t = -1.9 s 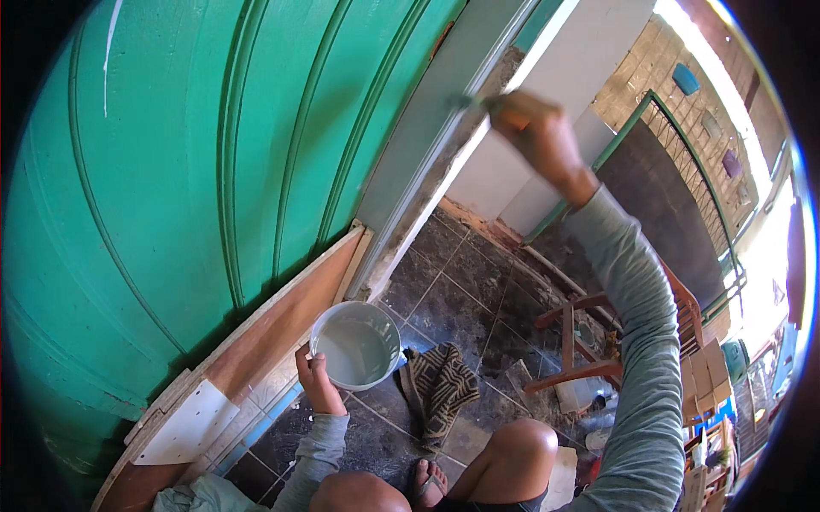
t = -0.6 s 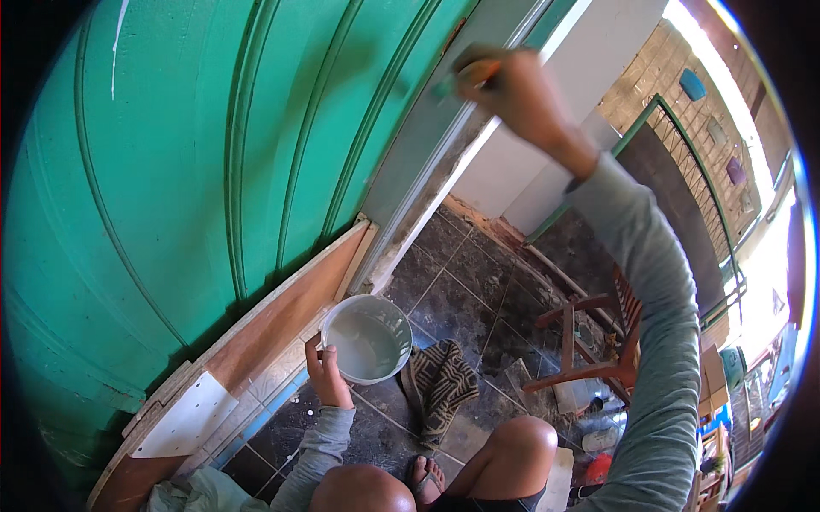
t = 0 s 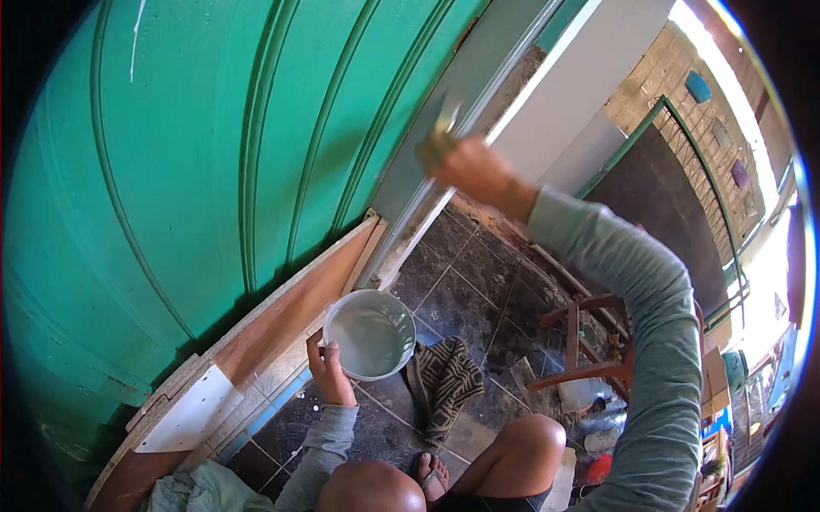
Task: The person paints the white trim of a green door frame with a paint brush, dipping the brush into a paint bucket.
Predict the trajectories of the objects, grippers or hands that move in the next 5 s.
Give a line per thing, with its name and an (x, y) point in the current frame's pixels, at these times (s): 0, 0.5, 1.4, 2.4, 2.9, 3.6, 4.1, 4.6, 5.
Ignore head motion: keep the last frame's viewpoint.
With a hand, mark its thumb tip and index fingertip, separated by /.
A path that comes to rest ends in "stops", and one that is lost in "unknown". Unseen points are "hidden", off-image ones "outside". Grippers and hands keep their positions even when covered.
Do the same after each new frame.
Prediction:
orange-handled paint brush: (442, 131) (540, 25) (482, 110) (440, 124) (457, 106) (416, 200) (420, 218) (425, 211) (472, 152)
right hand: (440, 152)/(440, 140) (542, 28)/(536, 23) (480, 116)/(476, 108) (440, 130)/(436, 122) (452, 133)/(445, 116) (414, 206)/(415, 201) (412, 222)/(414, 212) (423, 217)/(427, 209) (461, 160)/(466, 151)

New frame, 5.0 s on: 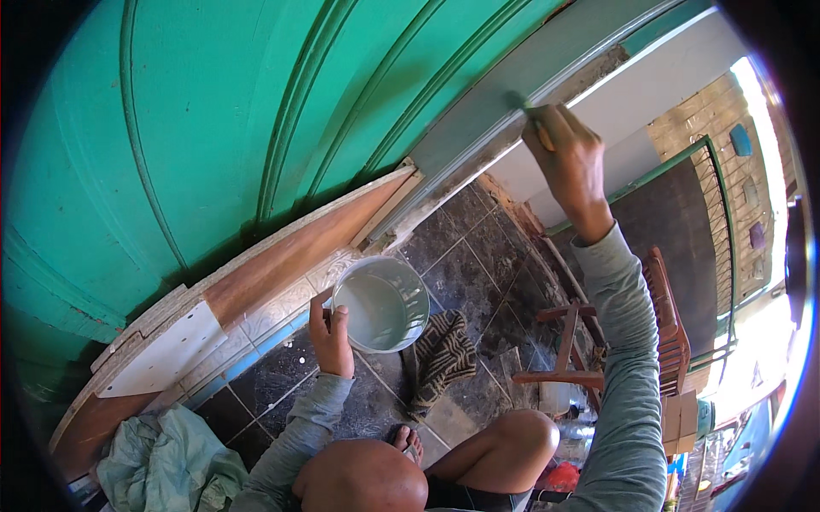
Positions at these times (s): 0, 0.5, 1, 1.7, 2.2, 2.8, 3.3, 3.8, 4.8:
orange-handled paint brush: (536, 124) (448, 286) (441, 302) (430, 316) (486, 300) (470, 297) (457, 276) (451, 268) (461, 276)
small white paint bucket: (381, 305) (378, 307) (375, 308) (372, 312) (391, 314) (383, 303) (352, 273) (356, 259) (363, 267)
left hand: (338, 306)/(336, 292) (338, 307)/(335, 292) (336, 302)/(339, 285) (339, 307)/(339, 292) (356, 307)/(355, 293) (343, 301)/(342, 286) (316, 272)/(317, 265) (319, 249)/(321, 247) (322, 263)/(325, 258)
right hand: (523, 129)/(531, 122) (441, 297)/(443, 278) (437, 313)/(439, 295) (433, 324)/(431, 311) (497, 300)/(490, 294) (481, 301)/(480, 298) (471, 277)/(462, 274) (460, 268)/(461, 267) (470, 273)/(469, 278)

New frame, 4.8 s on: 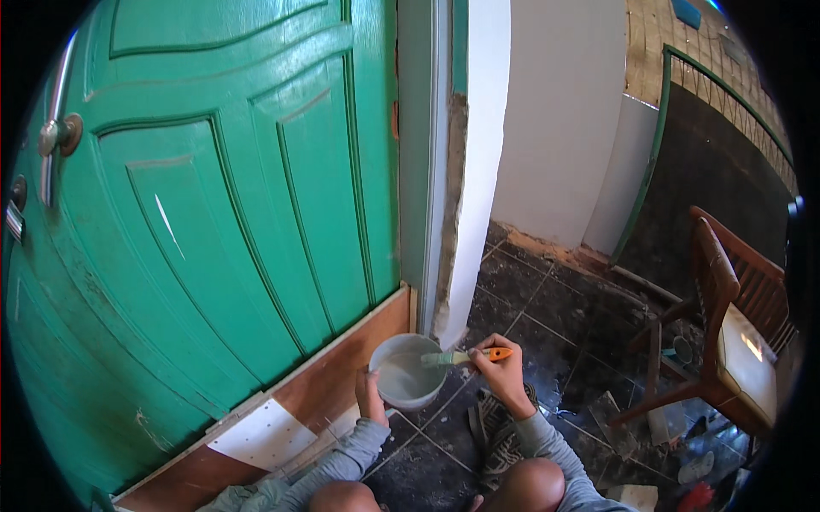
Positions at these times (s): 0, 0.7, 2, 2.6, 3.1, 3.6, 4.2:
orange-handled paint brush: (466, 356) (467, 359) (475, 309) (426, 244) (424, 259) (414, 277) (423, 239)
right hand: (473, 351)/(476, 355) (478, 352)/(480, 355) (487, 302)/(488, 306) (423, 253)/(424, 245) (417, 270)/(417, 262) (416, 273)/(415, 265) (422, 243)/(420, 240)

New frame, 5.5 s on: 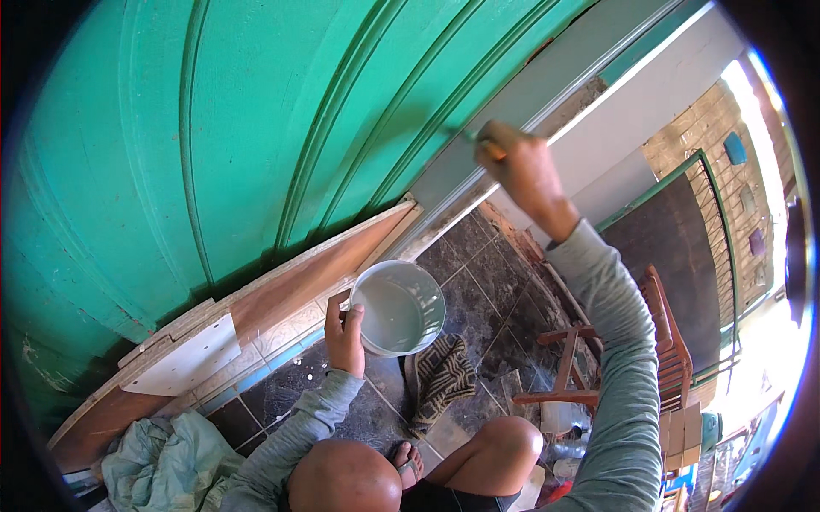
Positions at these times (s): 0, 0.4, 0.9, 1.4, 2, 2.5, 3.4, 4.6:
orange-handled paint brush: (484, 145) (531, 106) (595, 73) (614, 80) (490, 295) (485, 294) (495, 307) (513, 186)
small white paint bucket: (397, 307) (402, 309) (401, 311) (403, 313) (407, 316) (409, 319) (403, 311) (395, 310)
left hand: (355, 306)/(354, 295) (363, 309)/(362, 295) (360, 308)/(361, 297) (362, 308)/(362, 297) (365, 310)/(363, 296) (370, 313)/(368, 303) (365, 308)/(360, 292) (354, 309)/(351, 294)
right hand: (484, 150)/(487, 142) (533, 124)/(529, 112) (591, 90)/(585, 76) (608, 79)/(610, 72) (486, 296)/(487, 285) (482, 297)/(485, 286) (507, 299)/(509, 303) (503, 186)/(513, 189)

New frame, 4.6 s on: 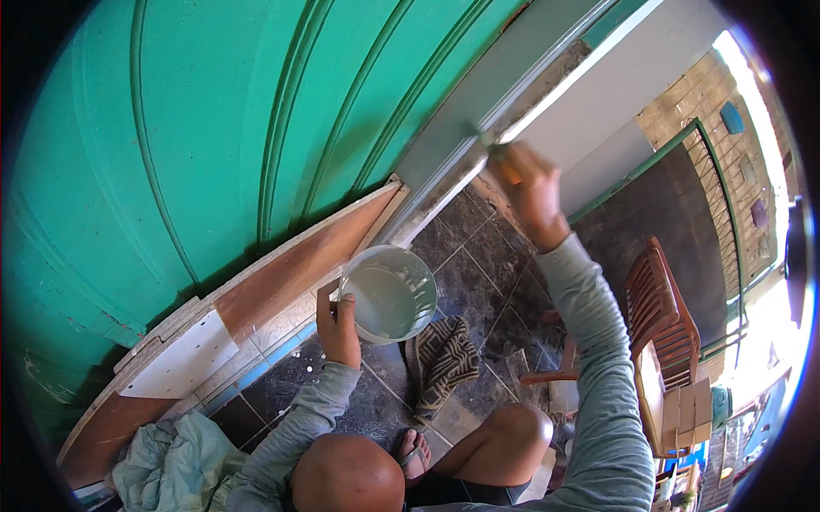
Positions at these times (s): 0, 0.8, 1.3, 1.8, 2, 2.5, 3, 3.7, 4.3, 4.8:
orange-handled paint brush: (500, 156) (545, 99) (572, 59) (529, 63) (483, 100) (473, 111) (475, 101) (409, 180) (521, 99) (457, 173)
left hand: (345, 295)/(341, 280) (347, 292)/(344, 277) (349, 292)/(345, 278) (349, 293)/(346, 278) (350, 293)/(348, 279) (352, 295)/(349, 278) (355, 296)/(353, 282) (357, 303)/(353, 289) stops
right hand: (489, 158)/(500, 159) (537, 112)/(538, 98) (565, 68)/(566, 65) (525, 68)/(519, 58) (468, 136)/(462, 114) (473, 117)/(478, 109) (467, 136)/(463, 117) (415, 206)/(410, 194) (513, 111)/(515, 108) (456, 179)/(453, 169)

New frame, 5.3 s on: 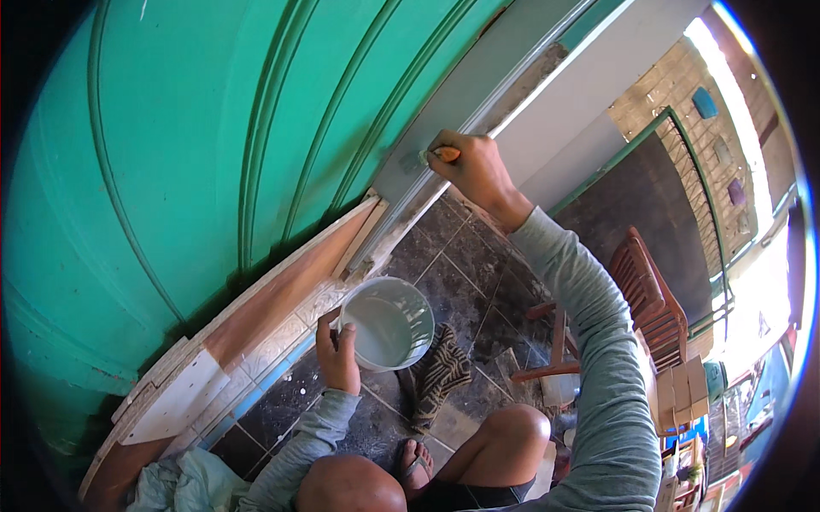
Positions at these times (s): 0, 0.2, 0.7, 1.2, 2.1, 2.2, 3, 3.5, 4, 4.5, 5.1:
orange-handled paint brush: (437, 155) (503, 93) (489, 127) (542, 94) (532, 206) (547, 228) (750, 234) hidden hidden hidden hidden
small white paint bucket: (386, 324) (384, 322) (382, 323) (383, 320) (368, 303) (372, 294) (675, 254) (770, 177) hidden hidden (692, 15)
left hand: (348, 326)/(345, 312) (344, 324)/(340, 309) (342, 323)/(337, 307) (342, 321)/(338, 306) (326, 301)/(330, 294) (329, 287)/(331, 278) (701, 185)/(633, 209) unknown
right hand: (436, 158)/(437, 152) (497, 96)/(498, 89) (485, 153)/(478, 143) (535, 101)/(538, 89) (558, 212)/(543, 214) (577, 235)/(561, 236) (755, 238)/(748, 238) unknown

